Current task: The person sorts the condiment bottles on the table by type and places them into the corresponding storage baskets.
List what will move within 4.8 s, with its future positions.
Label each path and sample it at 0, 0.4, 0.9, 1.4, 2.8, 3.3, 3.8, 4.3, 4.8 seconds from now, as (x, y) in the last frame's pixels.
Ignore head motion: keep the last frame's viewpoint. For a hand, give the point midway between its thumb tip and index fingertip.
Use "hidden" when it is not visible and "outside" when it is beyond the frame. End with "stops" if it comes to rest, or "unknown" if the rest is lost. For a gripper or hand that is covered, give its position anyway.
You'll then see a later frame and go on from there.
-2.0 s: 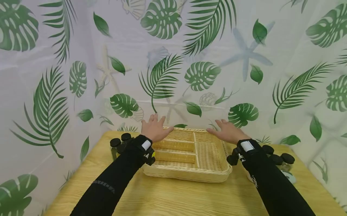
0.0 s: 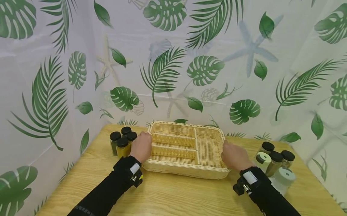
wicker basket with dividers: (185, 149) (187, 153) (188, 160) (190, 165) (192, 172) stops
black-lidded brown spice jar: (266, 149) (266, 149) (266, 149) (266, 149) (266, 149) (262, 151) (258, 153) (255, 150) (243, 139)
left hand: (156, 138) (157, 141) (155, 148) (154, 152) (154, 157) stops
right hand: (226, 145) (228, 148) (232, 154) (234, 159) (246, 150) (261, 140) (262, 143) (258, 142) (244, 130)

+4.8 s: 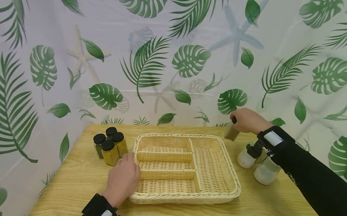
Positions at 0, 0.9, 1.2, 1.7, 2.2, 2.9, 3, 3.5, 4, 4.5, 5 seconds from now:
black-lidded brown spice jar: (233, 130) (174, 137) (162, 138) (152, 142) (147, 144) stops
right hand: (233, 121) (182, 130) (169, 130) (159, 135) (154, 137) (149, 139) (148, 138) (159, 134) (185, 136) (215, 135) (241, 134)

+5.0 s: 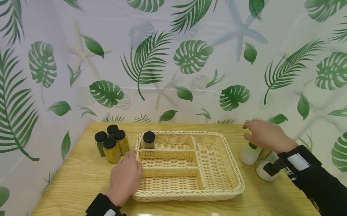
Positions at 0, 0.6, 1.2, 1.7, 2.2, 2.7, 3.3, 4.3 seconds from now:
black-lidded brown spice jar: (264, 154) (264, 154) (263, 149) (262, 149) (263, 148) (259, 133) (248, 126) (204, 128)
right hand: (244, 131) (261, 135) (263, 137) (261, 138) (261, 136) (259, 127) (250, 119) (208, 120)

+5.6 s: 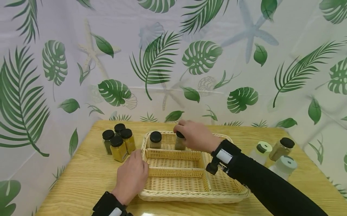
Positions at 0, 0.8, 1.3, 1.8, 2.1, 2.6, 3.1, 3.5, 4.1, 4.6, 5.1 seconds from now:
right hand: (182, 135) (177, 139) (178, 137) (185, 135) (195, 135) (222, 133) (247, 131) (261, 132) (275, 138) (277, 140) (277, 141)

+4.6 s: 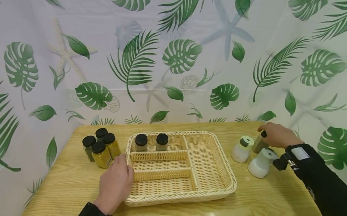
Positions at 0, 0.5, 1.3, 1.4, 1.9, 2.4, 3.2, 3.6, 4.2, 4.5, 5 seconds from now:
black-lidded brown spice jar: (260, 143) (260, 143) (250, 130) (248, 128) (231, 123) (206, 127) (178, 135) (177, 142) (178, 144) stops
right hand: (259, 133) (259, 135) (250, 123) (249, 122) (231, 117) (209, 120) (182, 126) (180, 133) (180, 140) (180, 139) (186, 134)

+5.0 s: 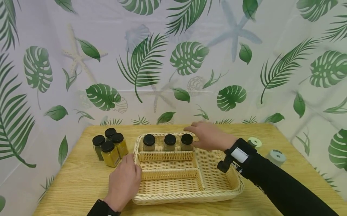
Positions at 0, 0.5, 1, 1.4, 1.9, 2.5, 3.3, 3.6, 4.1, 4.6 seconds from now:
white shaker with yellow-green lid: (253, 145) (253, 145) (253, 145) (253, 145) (252, 150) (253, 145) (239, 140) (232, 141) (221, 141) (213, 145)
right hand: (192, 135) (220, 132) (242, 132) (247, 137) (247, 141) (246, 135) (235, 127) (230, 128) (223, 129) (214, 134)

